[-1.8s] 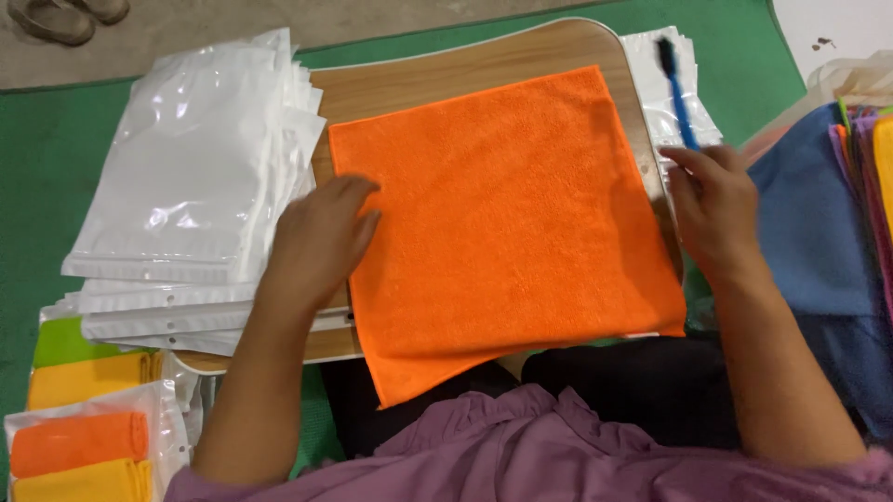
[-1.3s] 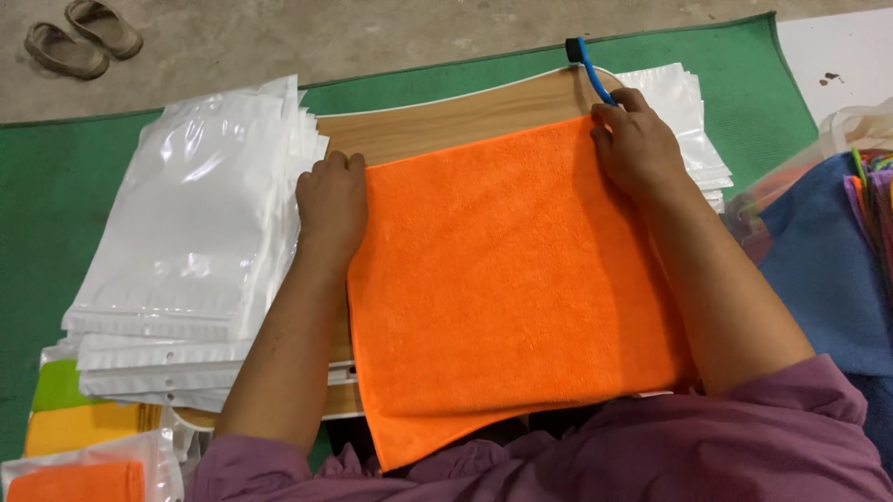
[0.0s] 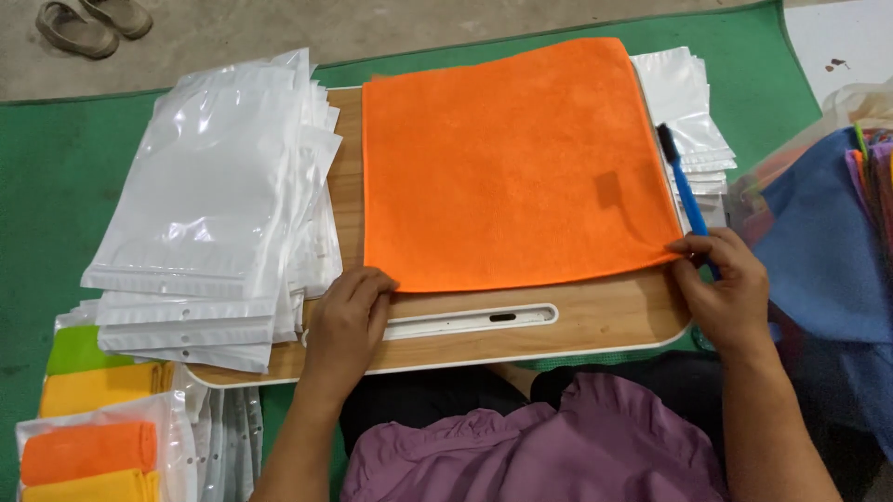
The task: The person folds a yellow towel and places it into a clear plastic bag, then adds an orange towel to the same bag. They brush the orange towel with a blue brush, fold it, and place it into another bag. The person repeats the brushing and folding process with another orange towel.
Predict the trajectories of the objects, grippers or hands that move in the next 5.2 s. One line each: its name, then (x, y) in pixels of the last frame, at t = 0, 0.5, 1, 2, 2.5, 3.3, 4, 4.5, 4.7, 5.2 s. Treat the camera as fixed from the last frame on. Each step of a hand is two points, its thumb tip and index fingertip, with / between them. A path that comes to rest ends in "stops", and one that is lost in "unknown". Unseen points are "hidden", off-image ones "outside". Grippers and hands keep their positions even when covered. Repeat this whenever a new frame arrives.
orange towel: (509, 170) (508, 191) (503, 180) stops
blue brush: (685, 192) (713, 236) (514, 313) (689, 289) (499, 296) (613, 267) (601, 230) (447, 276) (599, 208) (436, 248)
left hand: (381, 292)/(391, 283) (394, 336)/(394, 328) (414, 296)/(404, 254) (419, 300)/(403, 250) (417, 304)/(390, 248) (422, 306)/(397, 248) stops
right hand: (683, 257)/(674, 246) (715, 296)/(732, 258) (568, 375)/(547, 336) (699, 354)/(695, 324) (532, 352)/(528, 320) (643, 324)/(636, 298) (632, 287)/(621, 257) (505, 319)/(482, 299) (626, 262)/(619, 248) (493, 290)/(463, 269)

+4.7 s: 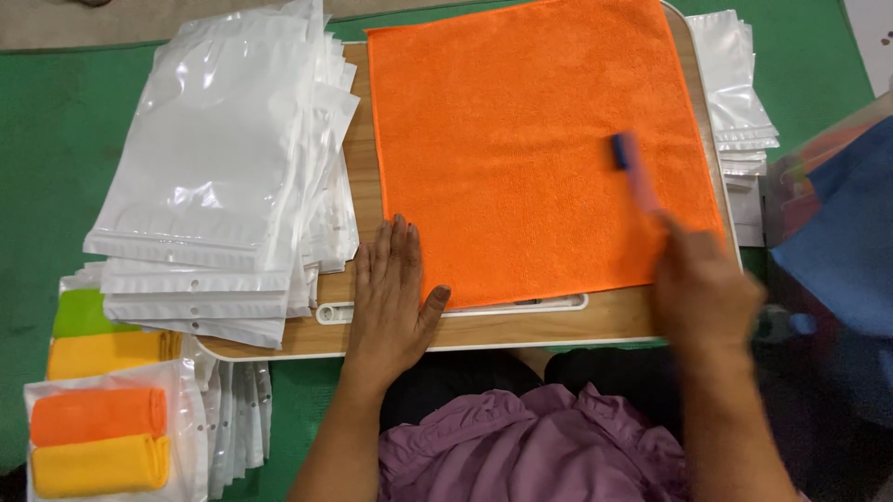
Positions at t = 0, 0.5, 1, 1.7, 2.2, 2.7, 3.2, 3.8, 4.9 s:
orange towel: (541, 153) (541, 153) (541, 153) (552, 189) (541, 185) stops
blue brush: (640, 188) (463, 226) (647, 182) (586, 216) (705, 179) (520, 198) (490, 192) (570, 125) (526, 83)
left hand: (451, 290)/(416, 227) (451, 290)/(416, 228) (454, 291)/(434, 234) (458, 265)/(431, 204) (467, 231)/(433, 181) (464, 229)/(425, 174) (462, 228)/(422, 176) stops
right hand: (667, 248)/(660, 233) (522, 273)/(491, 249) (669, 248)/(667, 222) (624, 284)/(613, 257) (721, 237)/(713, 208) (569, 250)/(551, 224) (548, 241)/(532, 221) (620, 189)/(598, 151) (572, 135)/(548, 99)

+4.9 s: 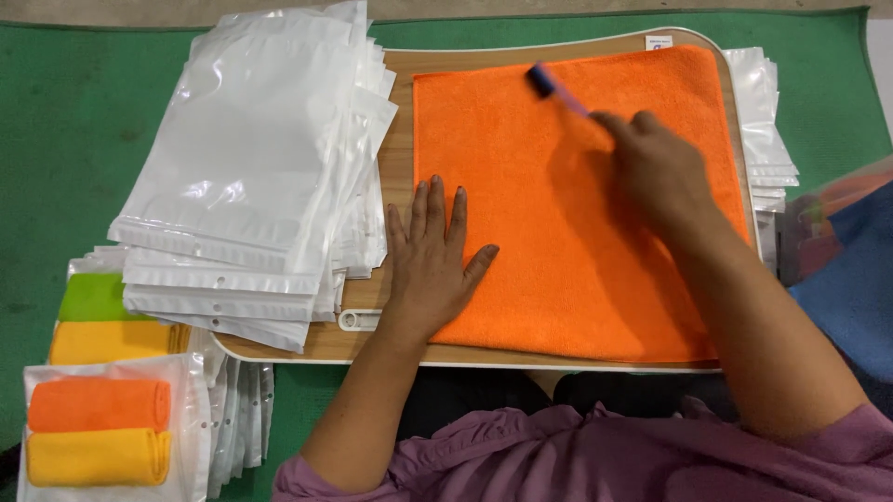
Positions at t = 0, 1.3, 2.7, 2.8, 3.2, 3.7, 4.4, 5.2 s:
orange towel: (572, 206) (572, 206) (572, 206) (572, 206) (572, 206) (572, 206) (578, 212) (638, 61)
blue brush: (572, 102) (462, 124) (582, 89) (548, 136) (663, 100) (686, 138) (725, 40) (818, 150)
left hand: (497, 245)/(461, 193) (498, 245)/(464, 192) (494, 246)/(457, 182) (494, 246)/(458, 183) (495, 247)/(461, 184) (495, 245)/(465, 187) (445, 121)/(447, 85) outside
right hand: (614, 158)/(593, 119) (526, 138)/(496, 127) (637, 128)/(603, 108) (623, 168)/(582, 145) (705, 151)/(687, 120) (733, 189)/(715, 159) (718, 85)/(724, 85) outside

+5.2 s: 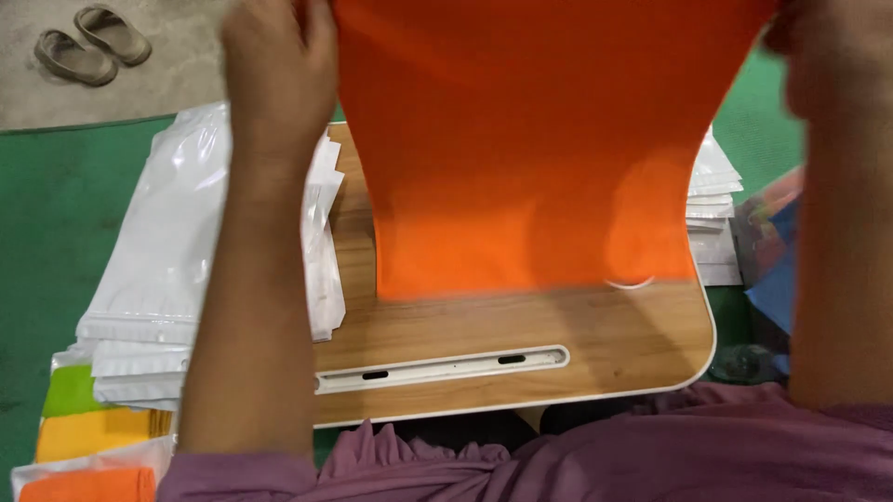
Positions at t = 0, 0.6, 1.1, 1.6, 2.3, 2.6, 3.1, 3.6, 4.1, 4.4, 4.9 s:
orange towel: (537, 119) (542, 278) (548, 289) (530, 258) stops
blue brush: (717, 171) (821, 274) (746, 202) (667, 159) (568, 213) (571, 174) (668, 203) (634, 278) (576, 328) (632, 281) (634, 161)
left hand: (308, 9)/(315, 21) (329, 384)/(336, 370) (366, 262)/(372, 252) (379, 206)/(380, 188) (463, 259)/(448, 220) (478, 282)/(448, 235) (468, 278)/(444, 232) (467, 276)/(443, 230) (467, 308)/(451, 260) stops
right hand: outside (787, 337)/(788, 307) (733, 252)/(734, 249) (670, 196)/(674, 202) (602, 240)/(609, 232) (611, 212)/(608, 194) (677, 252)/(676, 213) (661, 341)/(652, 295) (645, 393)/(611, 349) (672, 359)/(655, 311) (677, 196)/(657, 175)

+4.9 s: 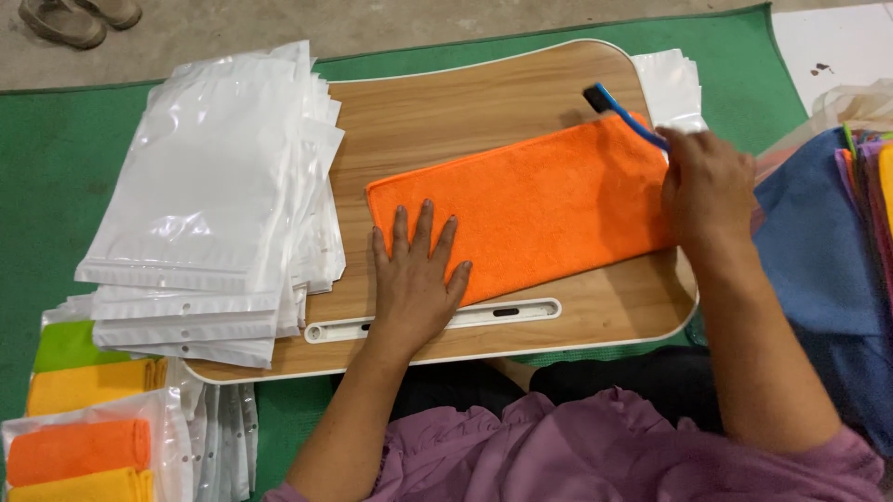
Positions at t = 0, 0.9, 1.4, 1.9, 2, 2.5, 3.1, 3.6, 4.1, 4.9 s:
orange towel: (536, 209) (520, 221) (536, 219) (460, 206) (459, 210) (484, 217) (477, 221) (476, 210) (476, 192) (476, 181)
blue brush: (632, 123) (558, 86) (568, 89) stops
left hand: (468, 261)/(453, 223) (406, 227)/(419, 185) (378, 221)/(392, 209) (365, 296)/(380, 276) (369, 305)/(383, 288) (475, 263)/(484, 238) (447, 223)/(444, 188) (397, 305)/(428, 236) (412, 248)/(428, 225) (420, 211)/(420, 176)
right hand: (671, 159)/(653, 139) (582, 146)/(569, 132) (648, 139)/(614, 121) (470, 347)/(437, 268) (487, 378)/(442, 304) (521, 362)/(486, 332) (519, 362)/(487, 334) (547, 263)/(530, 265) (552, 244)/(539, 234) (541, 201)/(536, 188)

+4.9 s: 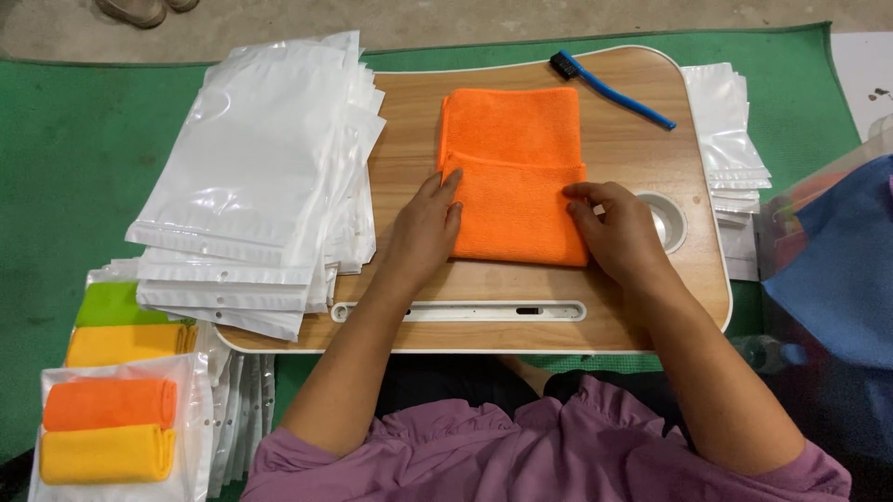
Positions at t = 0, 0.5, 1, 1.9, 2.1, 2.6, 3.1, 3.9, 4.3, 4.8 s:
orange towel: (512, 177) (510, 174) (511, 173) (513, 195) (507, 199) (510, 191) (511, 171) (504, 173) (508, 173) (509, 165)
left hand: (455, 202)/(457, 168) (457, 205)/(454, 169) (520, 219)/(507, 178) (451, 173)/(451, 162) (432, 145)/(443, 140) (443, 153)/(442, 122) (455, 177)/(446, 143) (447, 179)/(444, 150) (494, 193)/(498, 151) (520, 221)/(526, 184)
right hand: (576, 202)/(571, 189) (563, 199)/(561, 190) (553, 166)/(561, 134) (573, 169)/(552, 170) (594, 180)/(555, 189) (577, 144)/(567, 129) (598, 119)/(600, 99) (558, 139)/(549, 118) (559, 134)/(575, 91) (569, 134)/(557, 120)

